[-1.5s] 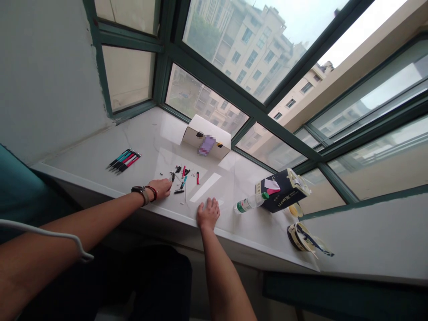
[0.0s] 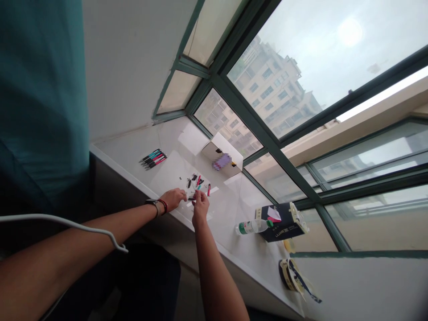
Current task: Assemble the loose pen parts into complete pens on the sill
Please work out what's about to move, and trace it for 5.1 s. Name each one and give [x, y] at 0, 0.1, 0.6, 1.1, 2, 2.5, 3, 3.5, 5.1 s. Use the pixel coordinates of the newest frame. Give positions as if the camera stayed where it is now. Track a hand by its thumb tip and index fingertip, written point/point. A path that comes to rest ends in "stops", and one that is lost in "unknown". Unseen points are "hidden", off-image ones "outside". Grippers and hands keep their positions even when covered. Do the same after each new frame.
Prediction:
left hand: [180, 198]/[187, 201] [183, 200]/[188, 203] [184, 199]/[187, 205] [182, 196]/[190, 198] [175, 193]/[181, 191] stops
right hand: [198, 191]/[195, 192] [197, 189]/[194, 189] [195, 190]/[191, 189] [204, 194]/[200, 193] [193, 191]/[191, 192] [192, 181]/[190, 179] [180, 184]/[177, 182] [204, 186]/[203, 183] [195, 192]/[195, 188]

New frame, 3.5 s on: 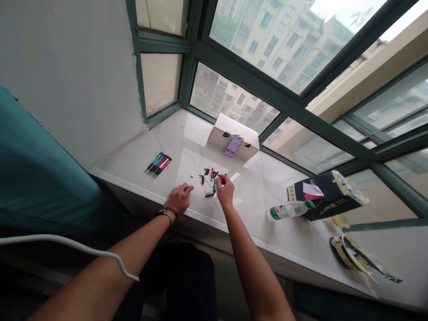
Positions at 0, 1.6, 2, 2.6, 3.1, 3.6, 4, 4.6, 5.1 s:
thin pen refill: [208, 183] [212, 180] [199, 185] [191, 185] [189, 184] [191, 184] stops
right hand: [216, 180]/[215, 176] [209, 189]/[208, 185] [201, 186]/[200, 180] [194, 173]/[191, 183] [189, 183]/[191, 174] [216, 190]/[216, 190] [214, 206]/[213, 204] [211, 195]/[211, 195] [213, 180]/[211, 179]

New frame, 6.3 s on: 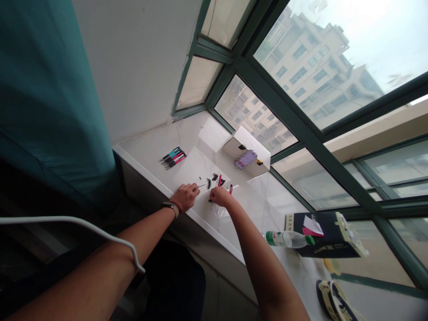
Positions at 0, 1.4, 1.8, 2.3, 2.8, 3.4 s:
right hand: [214, 198]/[212, 200] [207, 185]/[204, 183] [215, 188]/[214, 185] [219, 188]/[217, 187] [213, 186]/[211, 185] [210, 185]/[205, 184]

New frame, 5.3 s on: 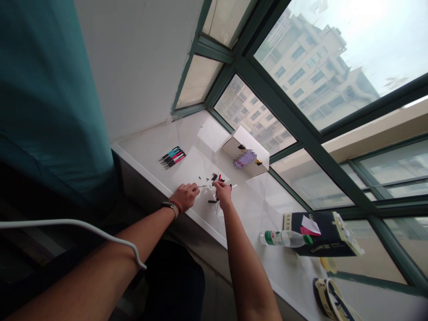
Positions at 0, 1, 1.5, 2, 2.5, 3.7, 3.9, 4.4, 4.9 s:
black pen barrel: [215, 183] [210, 183] [209, 183] [208, 182] [204, 183] [206, 187] [206, 187] [203, 186] [202, 184]
right hand: [213, 182]/[214, 185] [211, 186]/[211, 185] [209, 186]/[209, 185] [209, 185]/[208, 184] [205, 187]/[204, 186] [209, 189]/[209, 190] [211, 189]/[210, 190] [210, 190]/[208, 190] [207, 189]/[203, 186]

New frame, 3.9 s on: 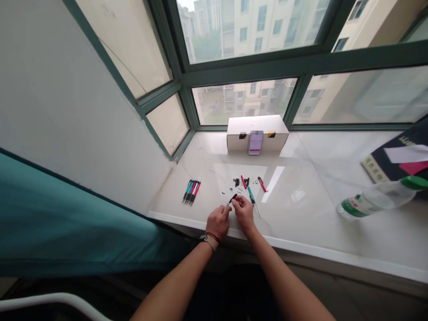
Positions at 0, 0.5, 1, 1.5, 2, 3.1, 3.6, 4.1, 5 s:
left hand: [226, 213]/[231, 211] [227, 211]/[225, 206] [226, 209]/[224, 206] [226, 210]/[224, 206] [226, 210]/[225, 207] [226, 210]/[225, 207] [227, 210]/[226, 207] stops
right hand: [233, 200]/[235, 200] [233, 201]/[233, 202] [230, 202]/[226, 201] [227, 203]/[227, 206] unknown

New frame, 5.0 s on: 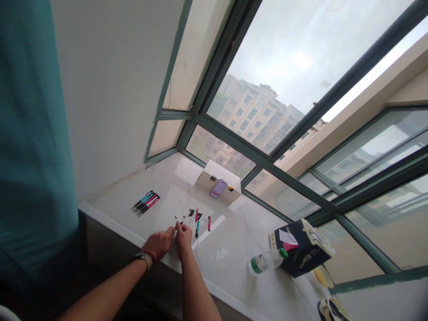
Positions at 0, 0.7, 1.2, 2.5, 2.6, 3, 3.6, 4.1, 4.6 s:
black pen barrel: [179, 225] [179, 224] [179, 226] [157, 211] [160, 212] [164, 216] [165, 215] [166, 218] [168, 221]
left hand: [172, 233]/[173, 234] [173, 232]/[173, 233] [175, 235]/[174, 230] [156, 220]/[155, 222] [157, 223]/[156, 223] [159, 225]/[158, 226] [159, 227]/[157, 228] [162, 226]/[159, 228] [165, 227]/[160, 230]
right hand: [177, 221]/[178, 231] [188, 223]/[182, 223] [179, 233]/[179, 223] [163, 231]/[167, 226] [161, 228]/[165, 223] [160, 224]/[160, 225] [161, 228]/[160, 227] [171, 225]/[170, 223] [178, 216]/[175, 215]

